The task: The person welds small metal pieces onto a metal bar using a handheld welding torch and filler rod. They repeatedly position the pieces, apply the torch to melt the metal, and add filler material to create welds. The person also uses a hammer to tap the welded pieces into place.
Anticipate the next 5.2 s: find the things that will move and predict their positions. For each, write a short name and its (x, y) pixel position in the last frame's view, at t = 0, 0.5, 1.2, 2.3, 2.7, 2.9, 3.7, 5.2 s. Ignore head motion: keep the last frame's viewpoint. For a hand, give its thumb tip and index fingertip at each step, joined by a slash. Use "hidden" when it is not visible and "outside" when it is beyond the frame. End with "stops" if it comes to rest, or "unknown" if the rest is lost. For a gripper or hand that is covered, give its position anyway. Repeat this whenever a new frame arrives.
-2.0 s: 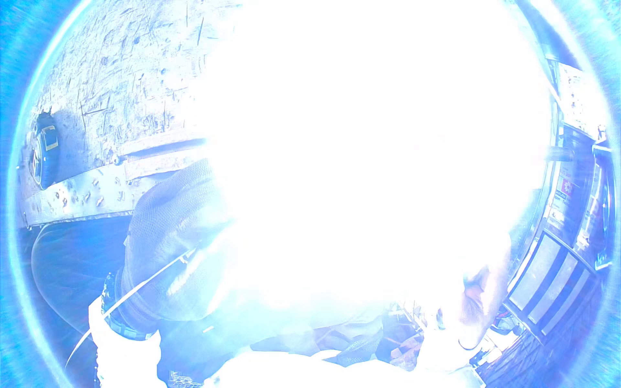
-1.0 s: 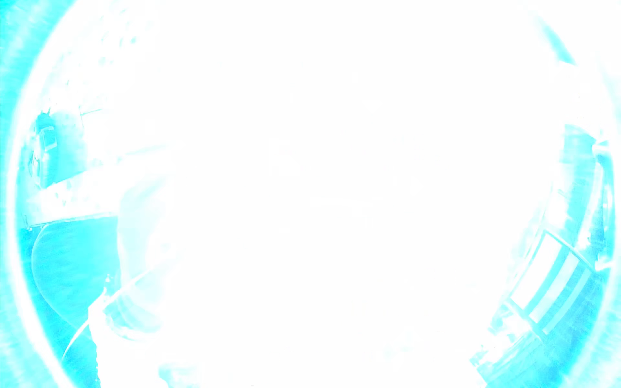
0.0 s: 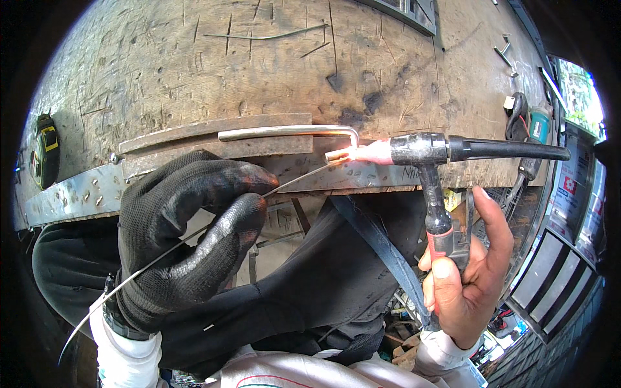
left hand: (229, 211)/(235, 193) (252, 209)/(253, 182) (227, 215)/(223, 164) (250, 214)/(252, 182) (245, 205)/(251, 188) (251, 205)/(258, 187) (244, 225)/(246, 195) (232, 208)/(226, 165)
right hand: (435, 259)/(472, 198) (442, 258)/(477, 200) (437, 256)/(465, 193) (437, 264)/(469, 203) (428, 268)/(468, 204) (426, 269)/(468, 206) (433, 273)/(470, 210) (427, 262)/(469, 201)

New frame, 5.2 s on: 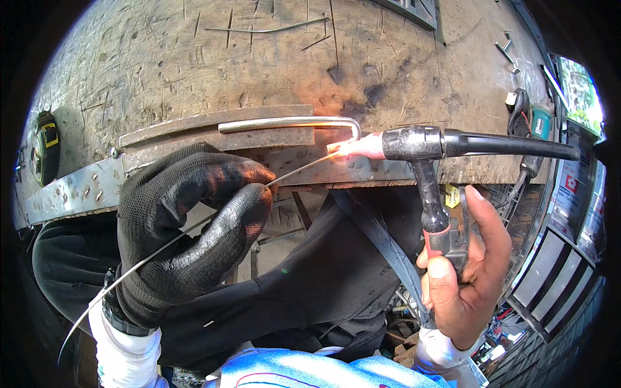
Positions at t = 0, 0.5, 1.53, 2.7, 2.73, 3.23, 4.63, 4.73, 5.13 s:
TIG welding torch with red handle: (427, 178) (436, 177) (427, 176) (428, 176) (428, 176) (429, 176) (428, 175) (427, 175) (437, 167)
thin filler rod: (182, 235) (182, 235) (186, 231) (183, 232) (184, 231) (180, 234) (181, 228) (181, 228) (193, 215)
left hand: (233, 199)/(228, 156) (249, 203)/(252, 186) (246, 195)/(251, 181) (252, 211)/(254, 183) (252, 212)/(259, 186) (252, 204)/(255, 186) (241, 192)/(242, 188) (242, 195)/(244, 179) (248, 189)/(255, 177)

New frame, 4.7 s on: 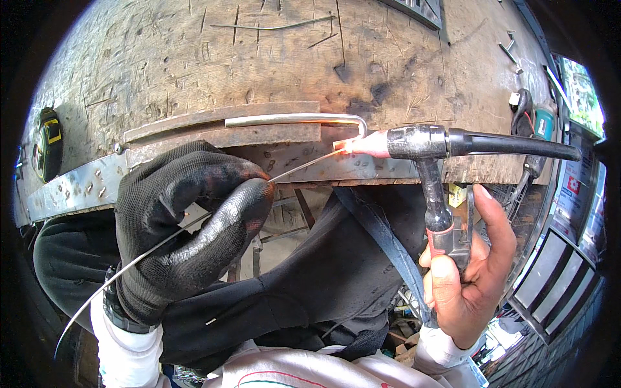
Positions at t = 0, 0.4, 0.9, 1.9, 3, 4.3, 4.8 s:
TIG welding torch with red handle: (430, 178) (440, 170) (439, 170) (436, 170) (427, 176) stops
thin filler rod: (181, 231) (196, 215) (196, 215) (193, 218) (185, 224) (188, 223) (176, 232)
left hand: (243, 198)/(245, 182) (248, 192)/(255, 180) (245, 186)/(246, 162) (252, 198)/(255, 183) (247, 197)/(249, 184) (254, 198)/(257, 182) (241, 198)/(241, 172)

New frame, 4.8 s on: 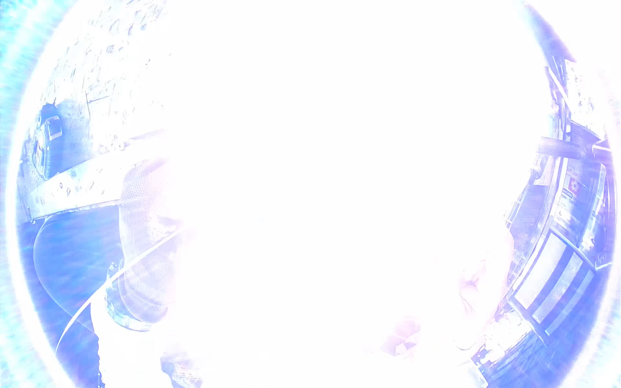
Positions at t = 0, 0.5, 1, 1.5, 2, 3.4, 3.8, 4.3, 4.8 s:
TIG welding torch with red handle: (433, 176) (434, 177) (444, 178) (439, 178) (446, 196) (435, 214) (438, 213) (438, 211) (442, 208)
thin filler rod: (177, 233) (171, 222) (178, 222) (178, 223) (123, 236) hidden hidden hidden hidden
bent steel rod hook: (323, 112) (323, 112) (323, 112) (323, 112) (323, 112) (326, 113) (344, 115) (367, 20) (316, 15)
left hand: (241, 198)/(242, 172) (244, 184)/(241, 180) (233, 180)/(240, 177) (232, 185)/(238, 177) (175, 184)/(192, 173) (288, 143)/(290, 96) (320, 108)/(317, 97) outside (275, 38)/(277, 3)
right hand: (431, 258)/(465, 195) (435, 257)/(478, 196) (439, 256)/(481, 196) (435, 259)/(475, 200) (448, 260)/(443, 200) (443, 253)/(423, 207) (443, 253)/(425, 209) (446, 252)/(426, 208) (449, 250)/(427, 207)

